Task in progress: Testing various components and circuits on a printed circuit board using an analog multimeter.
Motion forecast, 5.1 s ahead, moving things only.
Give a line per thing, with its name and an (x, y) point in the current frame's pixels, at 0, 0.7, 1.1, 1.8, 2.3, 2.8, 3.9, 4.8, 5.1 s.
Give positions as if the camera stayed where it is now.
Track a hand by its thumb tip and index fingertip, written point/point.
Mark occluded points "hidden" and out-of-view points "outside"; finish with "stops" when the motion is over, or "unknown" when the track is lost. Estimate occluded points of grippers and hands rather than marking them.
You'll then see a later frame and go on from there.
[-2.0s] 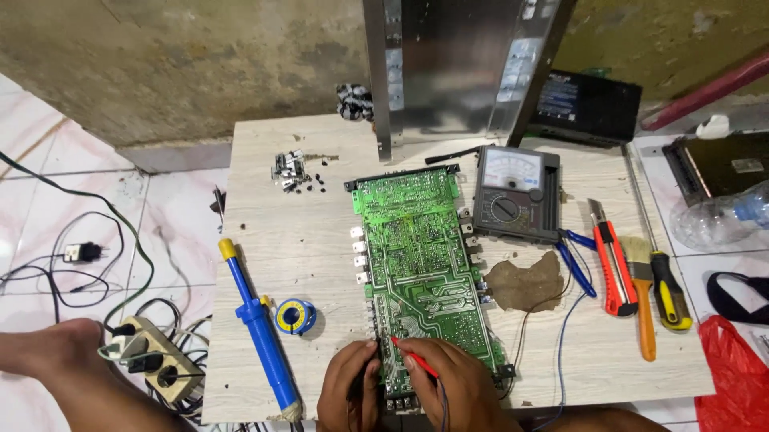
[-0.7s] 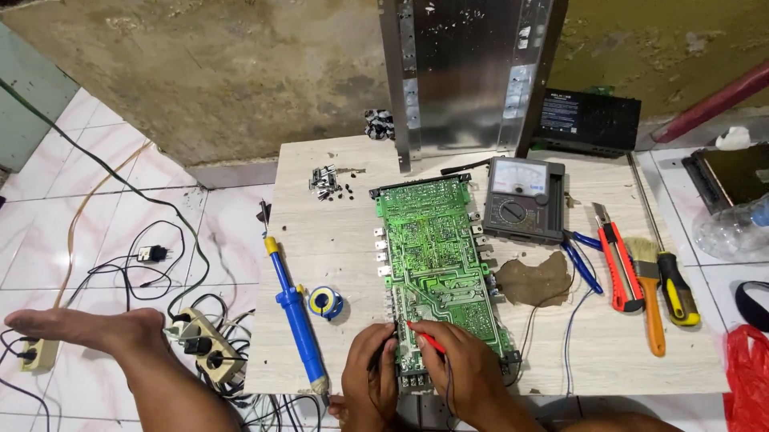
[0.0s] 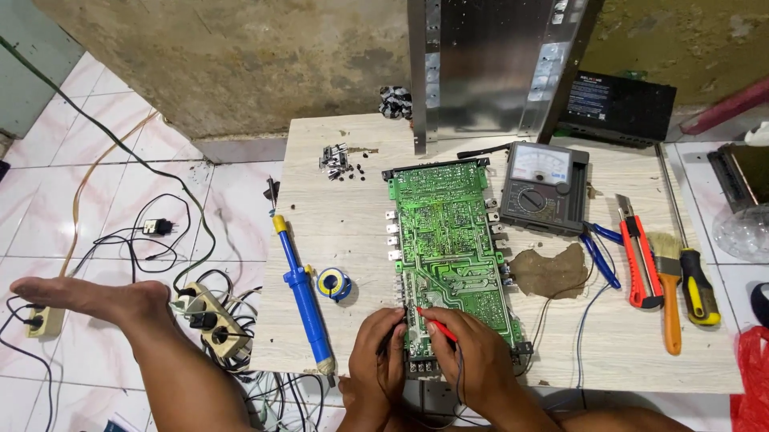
right hand: (433, 332)/(425, 312) (432, 333)/(425, 313) (433, 333)/(425, 312) (440, 324)/(437, 302) (438, 332)/(433, 311) (444, 335)/(439, 317) (435, 329)/(427, 313) stops

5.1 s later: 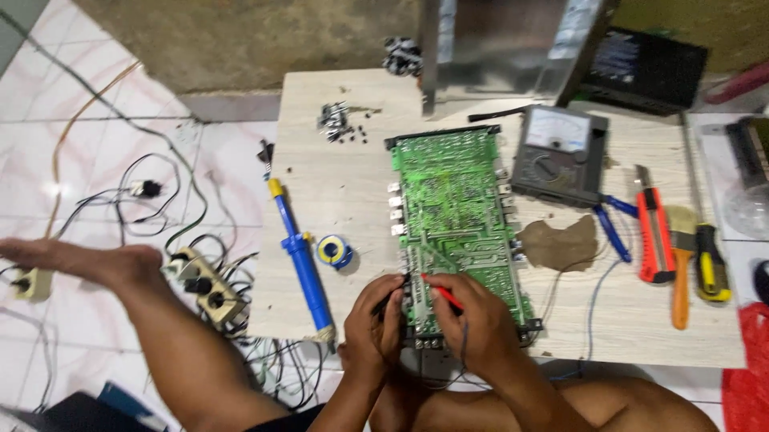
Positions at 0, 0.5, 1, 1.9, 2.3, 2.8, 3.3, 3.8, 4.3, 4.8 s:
red multimeter probe: (446, 294) (444, 290) (443, 291) (441, 289) (441, 287) (441, 286) (443, 287) (442, 280) stops
black multimeter probe: (387, 299) (386, 292) (388, 293) (388, 296) (387, 291) (389, 289) (381, 286) (382, 277) stops
left hand: (399, 296)/(401, 282) (396, 295)/(397, 276) (402, 294)/(399, 275) (401, 292)/(401, 275) (398, 291)/(401, 276) (401, 290)/(402, 274) (388, 289)/(392, 265) (388, 284)/(391, 263) (393, 285)/(396, 266) (393, 284)/(397, 266)
right hand: (437, 298)/(429, 277) (436, 293)/(428, 272) (434, 295)/(427, 272) (436, 293)/(430, 270) (436, 293)/(428, 270) (437, 292)/(429, 268) (436, 292)/(428, 270) (435, 290)/(432, 263) stops

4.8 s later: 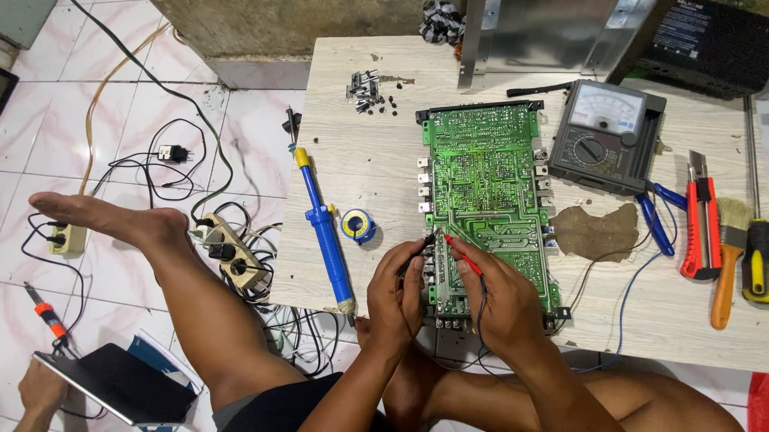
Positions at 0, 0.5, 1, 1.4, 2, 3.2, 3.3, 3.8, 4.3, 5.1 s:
red multimeter probe: (469, 260) (469, 259) (468, 257) (464, 257) (464, 256) (469, 255) (472, 259) (481, 257) (487, 262) (487, 283)
black multimeter probe: (413, 256) (413, 256) (413, 254) (407, 258) (413, 255) (417, 250) (418, 254) (412, 256) (398, 262) (405, 283)
left hand: (419, 262)/(424, 244) (421, 263)/(424, 244) (421, 260)/(425, 242) (416, 262)/(416, 244) (419, 261)/(423, 242) (423, 258)/(427, 240) (422, 257)/(428, 240) (413, 256)/(424, 240) (397, 263)/(409, 247) (413, 282)/(416, 266)
right hand: (460, 270)/(458, 241) (460, 269)/(457, 242) (459, 266)/(456, 239) (458, 265)/(454, 239) (458, 267)/(453, 239) (461, 267)/(460, 239) (463, 266)/(458, 239) (469, 255)/(463, 240) (472, 253)/(470, 246) (471, 281)/(469, 274)

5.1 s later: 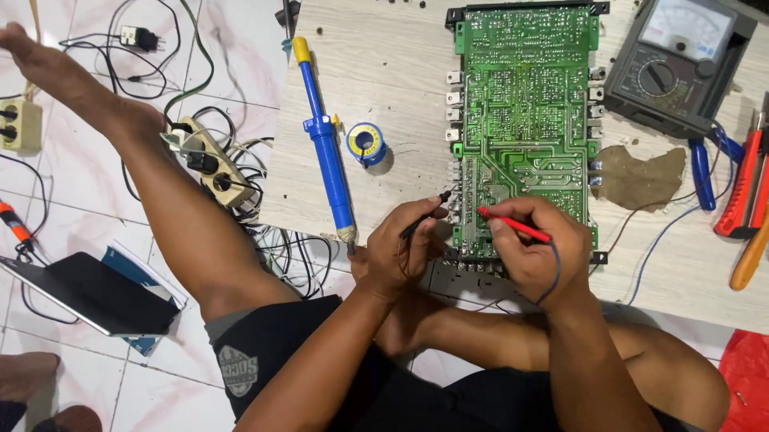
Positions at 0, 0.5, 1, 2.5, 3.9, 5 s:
left hand: (432, 218)/(437, 199) (430, 221)/(438, 203) (426, 219)/(438, 205) (438, 228)/(441, 225) (439, 228)/(442, 220) (446, 221)/(447, 216)

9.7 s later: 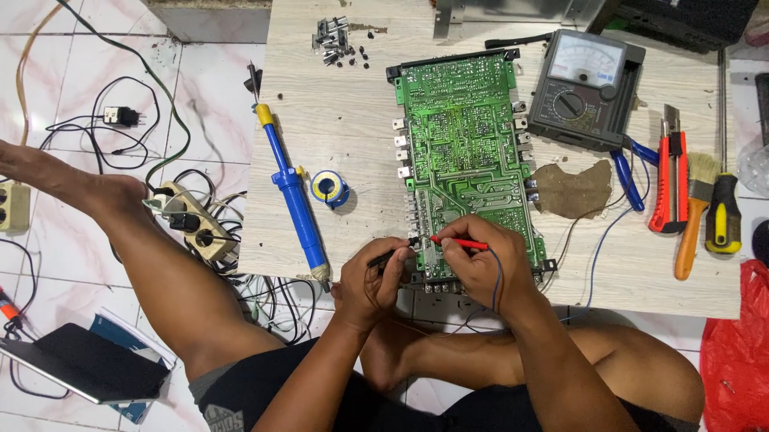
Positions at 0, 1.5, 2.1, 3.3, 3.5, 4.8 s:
red multimeter probe: (463, 242) (463, 238) (464, 235) (461, 236) (461, 235) (497, 234)
right hand: (447, 240)/(443, 240) (448, 234)/(443, 232) (448, 230)/(442, 230) (444, 233)/(440, 229) (445, 233)/(440, 230) (477, 225)/(474, 214)

